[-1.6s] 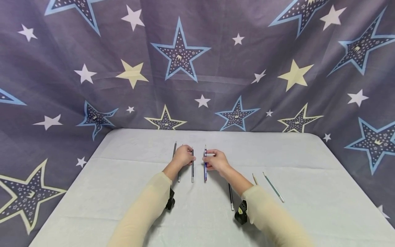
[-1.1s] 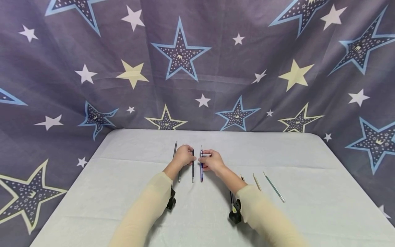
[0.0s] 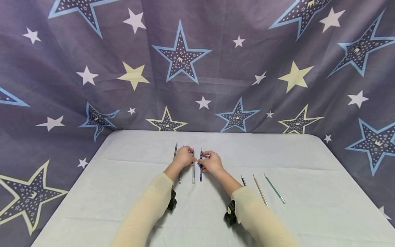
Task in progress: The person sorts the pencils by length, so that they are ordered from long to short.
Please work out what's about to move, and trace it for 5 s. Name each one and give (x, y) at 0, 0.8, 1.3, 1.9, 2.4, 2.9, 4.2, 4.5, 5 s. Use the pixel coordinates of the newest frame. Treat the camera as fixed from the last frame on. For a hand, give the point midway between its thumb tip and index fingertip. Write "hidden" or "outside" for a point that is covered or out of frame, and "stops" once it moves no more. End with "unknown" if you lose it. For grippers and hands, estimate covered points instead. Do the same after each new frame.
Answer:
black pencil with white eraser: (231, 180) (231, 180) (231, 180) (231, 180) (231, 180) (231, 180) (231, 180) (231, 180) (240, 190)
dark striped pencil: (243, 181) (243, 181) (243, 181) (243, 181) (243, 181) (243, 181) (243, 181) (243, 181) (257, 191)
left hand: (190, 155) (191, 155) (191, 155) (191, 155) (193, 153) (199, 155) (224, 179) (226, 181) (228, 182)
right hand: (196, 157) (196, 158) (196, 158) (196, 157) (200, 155) (208, 156) (235, 172) (237, 177) (238, 180)

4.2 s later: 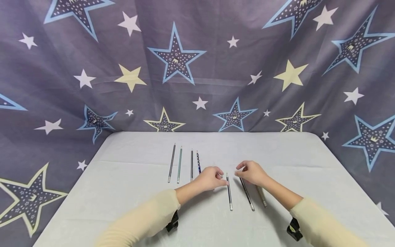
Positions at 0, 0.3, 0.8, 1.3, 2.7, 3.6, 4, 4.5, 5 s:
black pencil with white eraser: (229, 191) (229, 191) (229, 191) (228, 192) (218, 183) (216, 182) (216, 179) (215, 176) (214, 172)
dark striped pencil: (246, 193) (246, 193) (245, 190) (246, 190) (236, 182) stops
left hand: (221, 178) (224, 180) (226, 181) (226, 181) (215, 172) (213, 170) (213, 168) (211, 165) (210, 161)
right hand: (232, 171) (234, 176) (235, 179) (236, 181) (229, 171) stops

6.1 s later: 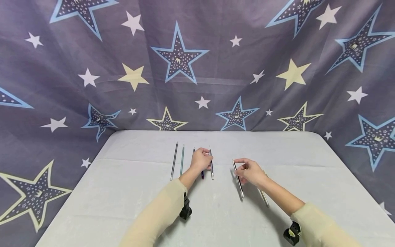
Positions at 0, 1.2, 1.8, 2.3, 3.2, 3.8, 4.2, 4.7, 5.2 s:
dark striped pencil: (238, 179) (237, 178) (235, 174) (234, 169) (231, 166) (229, 164) (226, 163) (224, 163) (221, 164)
right hand: (230, 166) (230, 166) (229, 161) (228, 157) (226, 154) (224, 153) (221, 153) (219, 152) (216, 153)

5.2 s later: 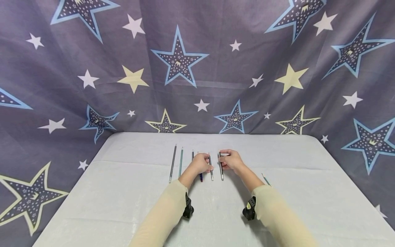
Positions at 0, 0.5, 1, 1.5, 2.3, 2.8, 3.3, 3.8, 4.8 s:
yellow pencil: (259, 190) (259, 190) (259, 190) (259, 190) (259, 190) (259, 190) (259, 190) (259, 190) (266, 196)
short green pencil: (267, 180) (267, 180) (267, 180) (267, 180) (267, 180) (267, 180) (267, 180) (267, 180) (275, 190)
left hand: (207, 161) (207, 161) (207, 161) (207, 161) (208, 161) (210, 161) (218, 165) (230, 174) (252, 186)
right hand: (215, 155) (214, 156) (213, 157) (213, 157) (214, 155) (222, 153) (232, 156) (242, 160) (258, 174)

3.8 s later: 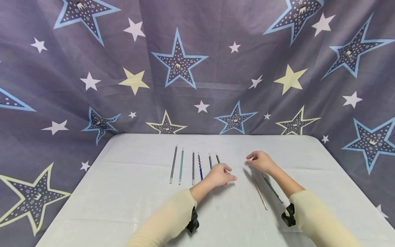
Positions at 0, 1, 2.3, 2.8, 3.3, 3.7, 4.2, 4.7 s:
yellow pencil: (259, 192) (260, 193) (255, 188) (257, 188) (253, 188) (251, 187) (249, 184) (242, 178)
short green pencil: (272, 188) (273, 189) (274, 186) (274, 186) (273, 186) (274, 186) (273, 182) (265, 177)
left hand: (230, 174) (252, 186) (251, 184) (253, 185) (250, 184) (249, 182) (247, 178) (240, 171)
right hand: (242, 160) (258, 174) (260, 178) (260, 179) (259, 179) (261, 179) (261, 174) (254, 166)

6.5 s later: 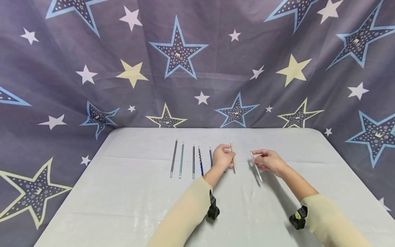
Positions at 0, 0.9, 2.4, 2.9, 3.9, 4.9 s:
short green pencil: (256, 166) (255, 165) (253, 161) (251, 159) (249, 158) (246, 158)
right hand: (247, 155) (247, 155) (245, 151) (243, 149) (242, 148) (239, 149)

